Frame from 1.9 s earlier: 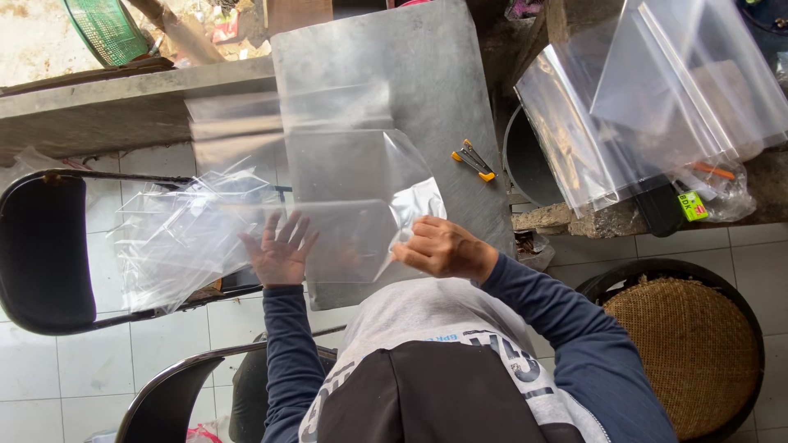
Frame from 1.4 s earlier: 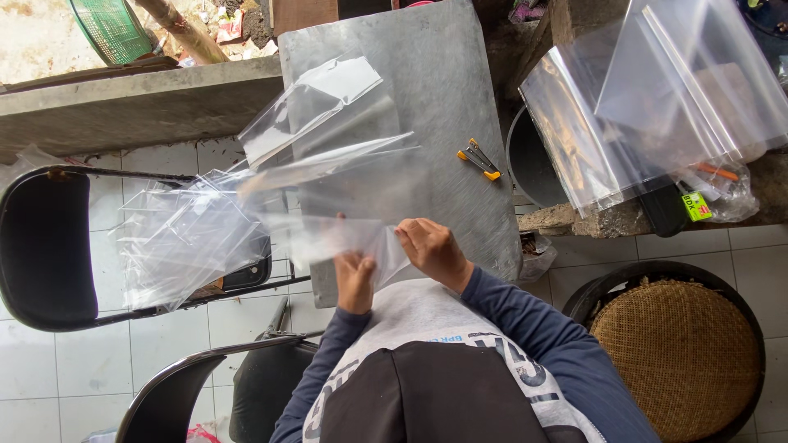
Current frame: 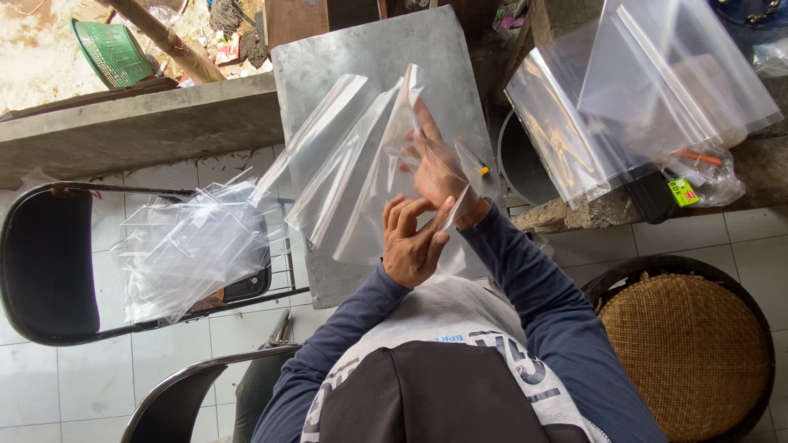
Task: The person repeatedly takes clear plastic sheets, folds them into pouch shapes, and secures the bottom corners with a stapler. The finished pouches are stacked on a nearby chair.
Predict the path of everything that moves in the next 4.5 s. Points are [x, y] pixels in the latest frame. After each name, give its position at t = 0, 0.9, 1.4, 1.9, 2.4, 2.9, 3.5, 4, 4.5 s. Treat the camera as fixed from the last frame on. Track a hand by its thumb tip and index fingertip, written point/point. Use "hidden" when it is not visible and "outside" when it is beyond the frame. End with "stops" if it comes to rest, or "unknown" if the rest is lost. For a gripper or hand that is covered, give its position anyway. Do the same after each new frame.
clear plastic bag: [369, 172] [467, 153] [467, 138] [353, 150] [352, 132] [385, 168] [392, 182] [386, 156] [379, 153]
left hand: [445, 228]/[449, 197] [456, 330]/[471, 309] [404, 295]/[395, 266] [358, 238]/[359, 203] [316, 192]/[282, 174] [370, 239]/[342, 219] [358, 323]/[379, 316] [390, 199]/[368, 167] [370, 158]/[350, 130]
right hand: [422, 139]/[415, 110] [377, 68]/[386, 34] unknown

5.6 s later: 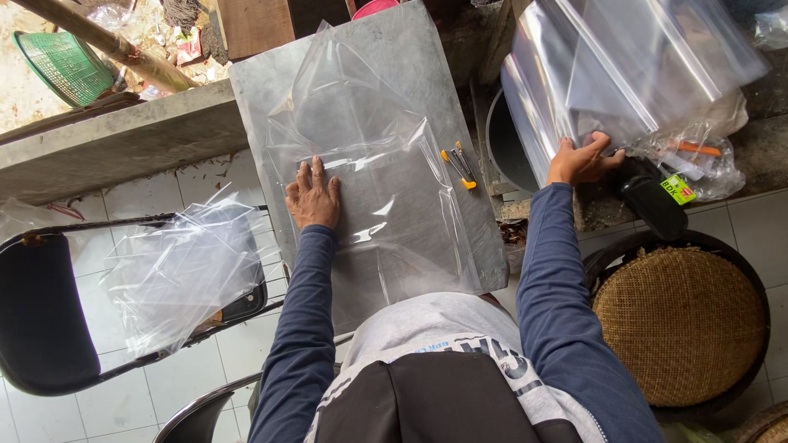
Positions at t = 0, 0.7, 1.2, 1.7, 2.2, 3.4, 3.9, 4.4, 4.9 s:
clear plastic bag: [367, 178] [367, 176] [364, 175] [362, 176] [364, 173] [366, 171] [367, 171] [368, 166] [352, 156]
stack of clear plastic sheets: [628, 74] [621, 96] [661, 92] [707, 87] [706, 97] [667, 90] stops
left hand: [336, 180]/[317, 159] [333, 181]/[316, 162] [334, 180]/[316, 161] [333, 182]/[316, 163] [334, 179]/[316, 160] [339, 180]/[319, 159] [332, 172]/[319, 155] [282, 130]/[278, 128] [247, 126]/[245, 120]
right hand: [566, 139]/[593, 137] [698, 81]/[722, 53] unknown

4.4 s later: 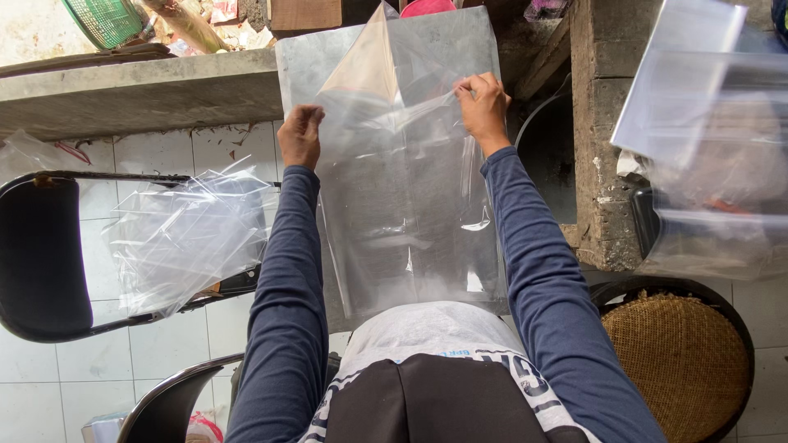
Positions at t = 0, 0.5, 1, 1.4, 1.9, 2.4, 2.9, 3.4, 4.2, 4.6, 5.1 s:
clear plastic bag: [400, 166] [390, 154] [348, 159] [337, 180] [347, 192] [380, 197] [374, 208] [370, 211] [298, 131] [379, 123] [397, 147]
left hand: [319, 113]/[316, 111] [289, 105]/[287, 98] [209, 107]/[206, 93] [173, 132]/[167, 119] [178, 162]/[166, 152] [201, 183]/[168, 173] [176, 197]/[172, 197] [196, 202]/[186, 168] [130, 221]/[126, 211] [346, 232]/[350, 230] [388, 262]/[385, 254]
right hand: [457, 90]/[458, 89] [466, 91]/[466, 92] [478, 157]/[461, 120] [478, 132]/[499, 120] [480, 158]/[504, 132] [534, 114]/[515, 121] [560, 116]/[553, 123] [563, 116]/[538, 121] unknown

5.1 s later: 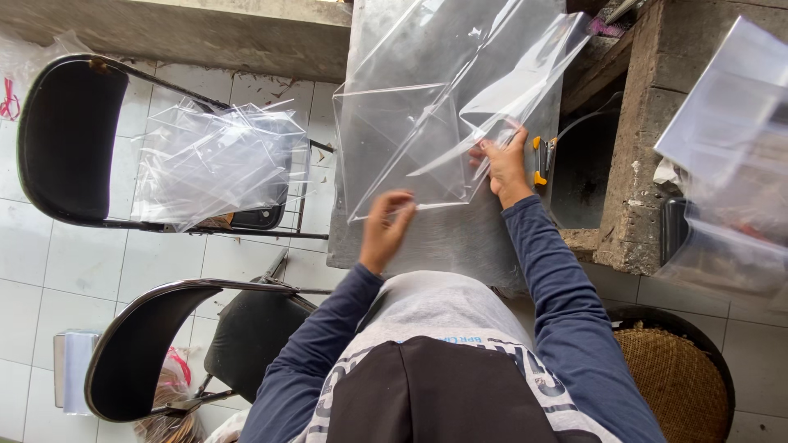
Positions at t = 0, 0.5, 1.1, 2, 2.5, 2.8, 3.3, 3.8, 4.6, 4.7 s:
clear plastic bag: [449, 105] [430, 112] [435, 110] [437, 101] [428, 106] stops
left hand: [415, 210]/[413, 203] [421, 238]/[412, 235] [385, 148]/[375, 147] [434, 108]/[432, 99] [424, 117]/[422, 111] [429, 104]/[427, 103] [428, 100]/[433, 96] [433, 101]/[432, 95] [429, 94]/[426, 95] [428, 92]/[425, 92]
right hand: [482, 142]/[507, 124] [500, 100]/[521, 63] [468, 126]/[469, 125] [462, 85]/[440, 72] [463, 62]/[458, 63] [439, 92]/[447, 95] [441, 97]/[444, 99] [445, 94]/[433, 88] [435, 89]/[440, 76] [436, 88]/[441, 79]

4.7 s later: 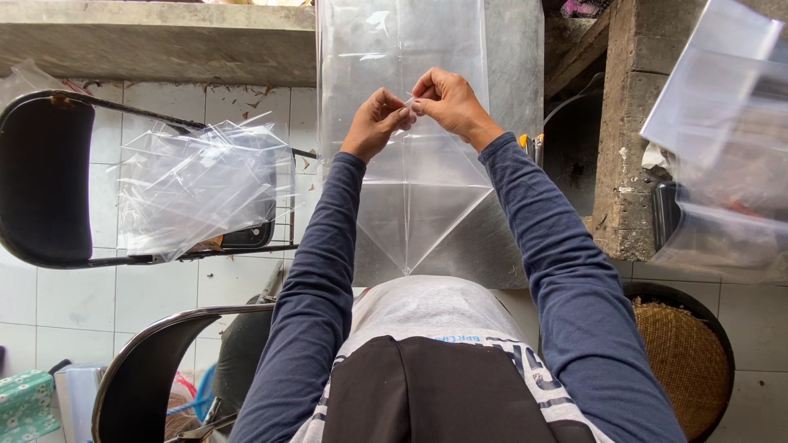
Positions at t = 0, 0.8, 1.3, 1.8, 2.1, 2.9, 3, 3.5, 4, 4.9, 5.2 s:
clear plastic bag: [406, 123] [405, 120] [414, 121] [408, 125] [417, 124] [415, 135] [414, 137] [415, 139] stops
left hand: [406, 107]/[403, 107] [350, 171]/[346, 173] [360, 170]/[345, 175] [347, 191]/[337, 190] [341, 184]/[339, 187] [343, 184]/[330, 182] [343, 186]/[328, 177] [422, 230]/[419, 195] [422, 258]/[418, 199] [420, 259]/[413, 270] [418, 263]/[412, 268]
right hand: [415, 103]/[418, 94] [456, 169]/[457, 172] [478, 156]/[486, 159] [478, 168]/[484, 171] [496, 180]/[499, 185] [487, 176]/[502, 178] [490, 174]/[503, 170] [426, 200]/[434, 164] stops

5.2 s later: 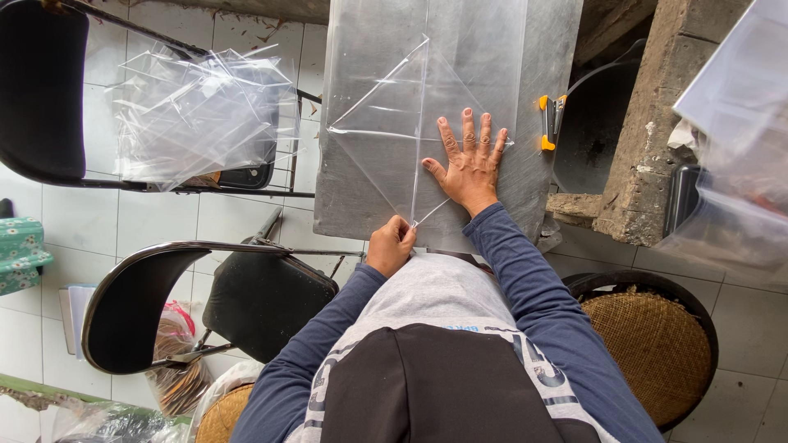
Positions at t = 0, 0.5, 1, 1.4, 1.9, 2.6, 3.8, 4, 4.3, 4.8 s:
clear plastic bag: [424, 98] [423, 97] [427, 91] [426, 80] [424, 74] [426, 70] [428, 90] [425, 88] [427, 84] [434, 80]
left hand: [414, 229]/[407, 233] [405, 237]/[403, 234] [426, 215]/[419, 169] [420, 244]/[417, 177] [424, 240]/[420, 178] [391, 108]/[359, 79] [404, 236]/[421, 205] [403, 226]/[418, 203] [410, 214]/[417, 193] [421, 165]/[410, 163]
right hand: [424, 163]/[441, 121] [423, 165]/[440, 123] [423, 159]/[441, 119] [402, 125]/[408, 87] [393, 89]/[407, 44] [394, 87]/[410, 37] [430, 230]/[417, 187] [428, 232]/[416, 186] [427, 213]/[418, 185] [437, 168]/[450, 176]

